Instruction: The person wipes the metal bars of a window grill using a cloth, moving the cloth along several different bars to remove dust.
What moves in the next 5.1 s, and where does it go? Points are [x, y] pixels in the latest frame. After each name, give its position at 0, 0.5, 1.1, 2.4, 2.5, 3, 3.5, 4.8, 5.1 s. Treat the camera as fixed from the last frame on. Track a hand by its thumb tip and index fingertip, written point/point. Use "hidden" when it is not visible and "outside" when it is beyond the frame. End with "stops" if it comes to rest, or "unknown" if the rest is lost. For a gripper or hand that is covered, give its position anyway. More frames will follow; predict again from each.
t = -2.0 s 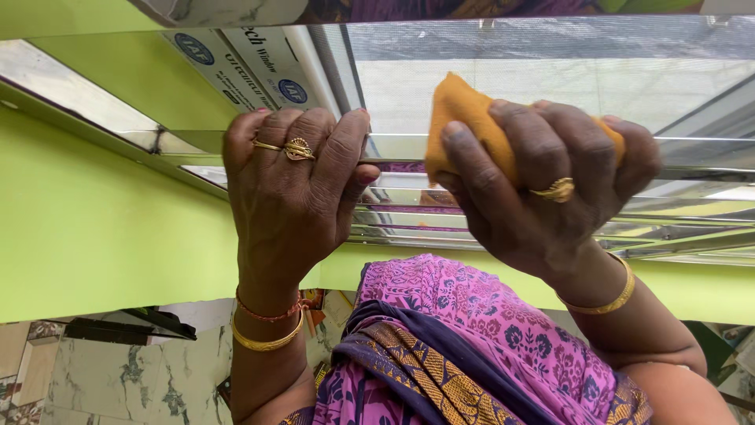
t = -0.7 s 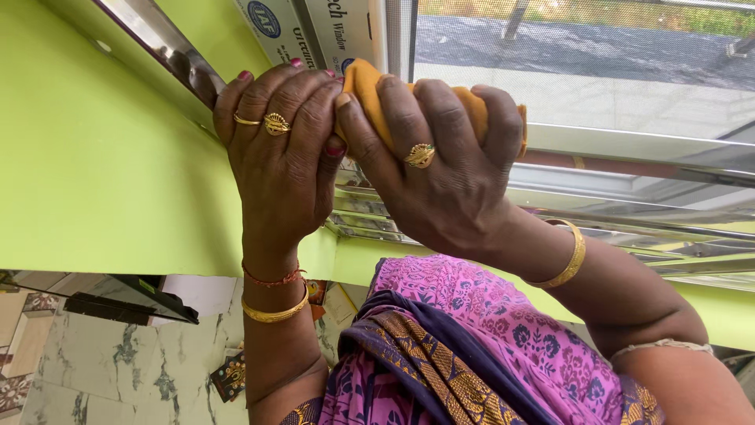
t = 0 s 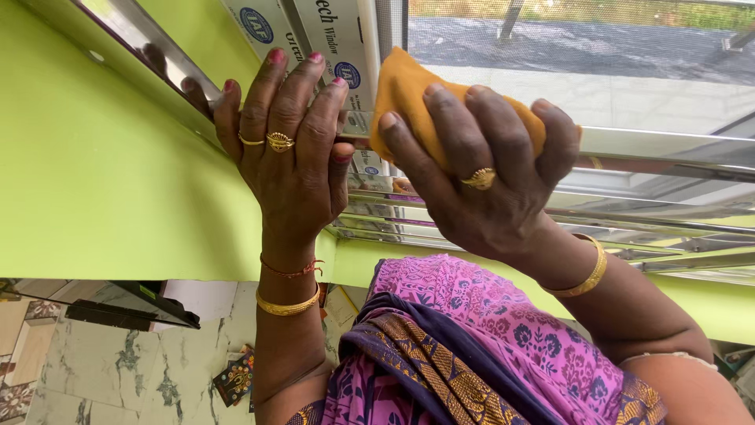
orange cleaning cloth: [454, 114] [464, 110] [517, 110] [622, 111] [659, 112] outside [653, 99] hidden outside
left hand: [346, 140]/[342, 83] [354, 134]/[351, 83] [358, 131]/[352, 87] [355, 111]/[350, 77] [359, 109]/[351, 76] [359, 105]/[352, 75] [354, 101]/[351, 71] [325, 94]/[302, 38] outside
right hand: [414, 145]/[405, 118] [424, 149]/[418, 109] [466, 155]/[456, 121] [557, 153]/[563, 106] [578, 161]/[593, 109] outside [578, 131]/[591, 90] outside outside

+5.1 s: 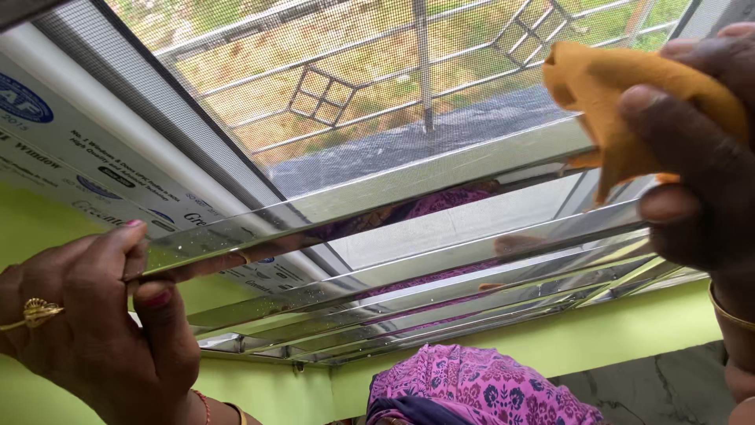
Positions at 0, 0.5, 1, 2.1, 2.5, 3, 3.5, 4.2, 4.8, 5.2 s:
orange cleaning cloth: [637, 104] [569, 135] [415, 171] [232, 221] [306, 186] [451, 121] [576, 42] outside [707, 12] [662, 21]
left hand: [181, 303]/[166, 265] [146, 299]/[149, 254] [133, 289]/[134, 244] [99, 302]/[112, 251] [183, 251]/[196, 209] [303, 220]/[273, 161] [341, 165]/[311, 109] [457, 144]/[420, 88] [397, 154]/[371, 97] [387, 133]/[376, 107]
right hand: [588, 191]/[604, 140] [556, 218]/[562, 164] [382, 219]/[348, 193] [255, 278]/[166, 268] [304, 240]/[241, 206] [444, 182]/[409, 146] [530, 134]/[529, 90] [701, 80]/[722, 6] [648, 88]/[664, 35] [622, 91]/[620, 41]

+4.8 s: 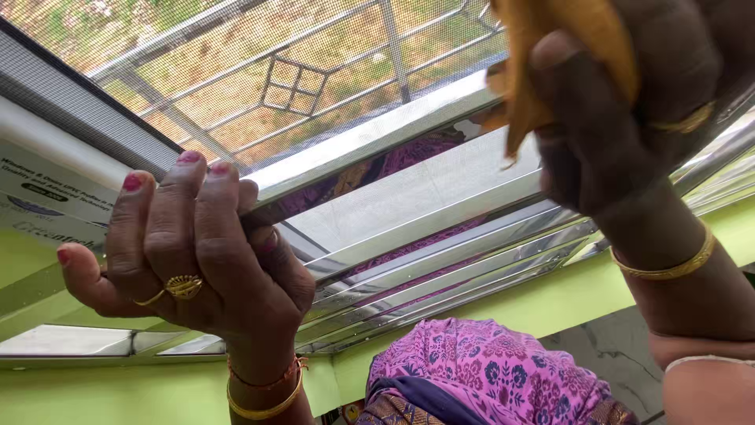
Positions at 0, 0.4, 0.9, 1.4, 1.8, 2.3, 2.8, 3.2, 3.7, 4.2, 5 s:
orange cleaning cloth: [572, 53] [515, 76] [316, 163] [188, 238] [127, 271] [246, 198] [311, 154] [368, 108] [683, 42] [462, 77] [330, 139]
left hand: [255, 242]/[231, 177] [248, 217]/[236, 188] [209, 260]/[188, 216] [95, 320]/[76, 271] [32, 368]/[35, 303] [35, 364]/[36, 299] [69, 331]/[81, 271] [189, 268]/[173, 207] [220, 251]/[216, 190] [228, 242]/[223, 187] [55, 311]/[53, 245]
right hand: [530, 131]/[532, 80] [493, 145]/[476, 98] [326, 232]/[275, 205] [220, 295]/[136, 280] [167, 326]/[79, 324] [233, 274]/[201, 240] [331, 207]/[283, 181] [382, 177]/[348, 133] [691, 63]/[701, 4] [422, 137]/[412, 102] [326, 196]/[278, 171]

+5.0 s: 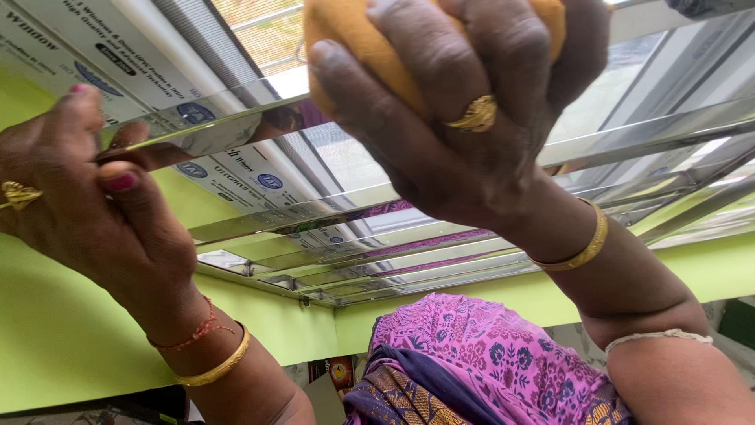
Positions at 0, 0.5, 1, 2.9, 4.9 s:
orange cleaning cloth: [413, 47] [242, 100] [306, 107] [631, 20] hidden
left hand: [102, 180]/[102, 123] [70, 209]/[67, 140] [87, 204]/[87, 143] [95, 192]/[93, 133] [83, 191]/[86, 134]
right hand: [390, 114]/[356, 71] [251, 184]/[180, 140] [288, 171]/[223, 120] [587, 52]/outside unknown

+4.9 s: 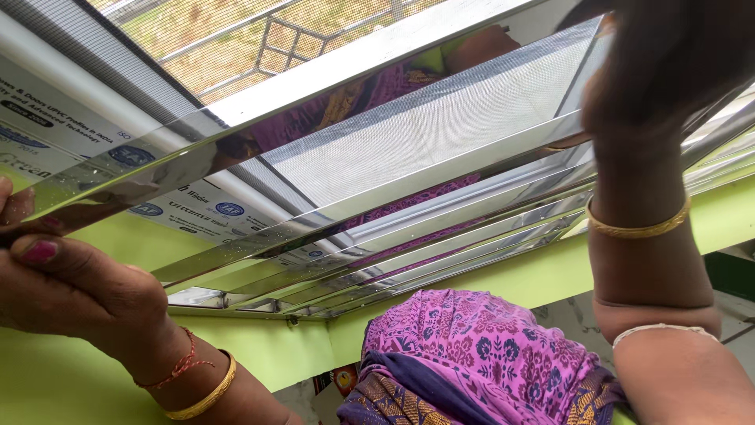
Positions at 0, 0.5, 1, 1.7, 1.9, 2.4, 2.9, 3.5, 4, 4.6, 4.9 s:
orange cleaning cloth: hidden [199, 124] [228, 114] [450, 201] [401, 175] [338, 204] [281, 227] [565, 104] [431, 145] [306, 170] [493, 96]
left hand: [29, 263]/[28, 200] [37, 240]/[20, 173] [25, 226]/[15, 156] [194, 295]/[168, 254] [203, 277]/[197, 245] [211, 283]/[200, 246] [204, 285]/[198, 245] [201, 278]/[191, 244] [195, 274]/[193, 237] [204, 246]/[197, 211] [211, 231]/[203, 198]

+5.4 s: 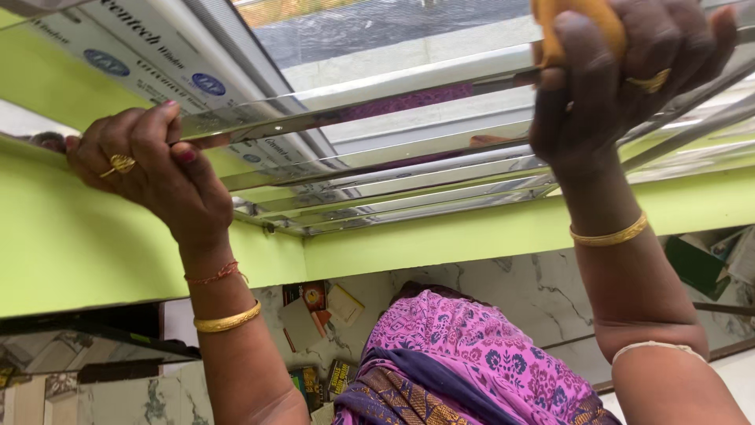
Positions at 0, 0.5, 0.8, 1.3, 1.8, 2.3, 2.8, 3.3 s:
orange cleaning cloth: [584, 29] [250, 106] [343, 68] [592, 89] [424, 91] [419, 80] [341, 100] [404, 74]
left hand: [173, 147]/[177, 111] [170, 151]/[162, 105] [156, 140]/[153, 92] [149, 130]/[140, 76] [267, 138]/[264, 114] [250, 131]/[257, 101] [255, 125]/[261, 98] [264, 123]/[265, 94]
right hand: [551, 70]/[568, 27] [232, 140]/[196, 108] [307, 110]/[290, 76] [531, 112]/[534, 74] [385, 130]/[378, 99] [391, 122]/[377, 86] [322, 134]/[300, 110] [374, 117]/[366, 82]

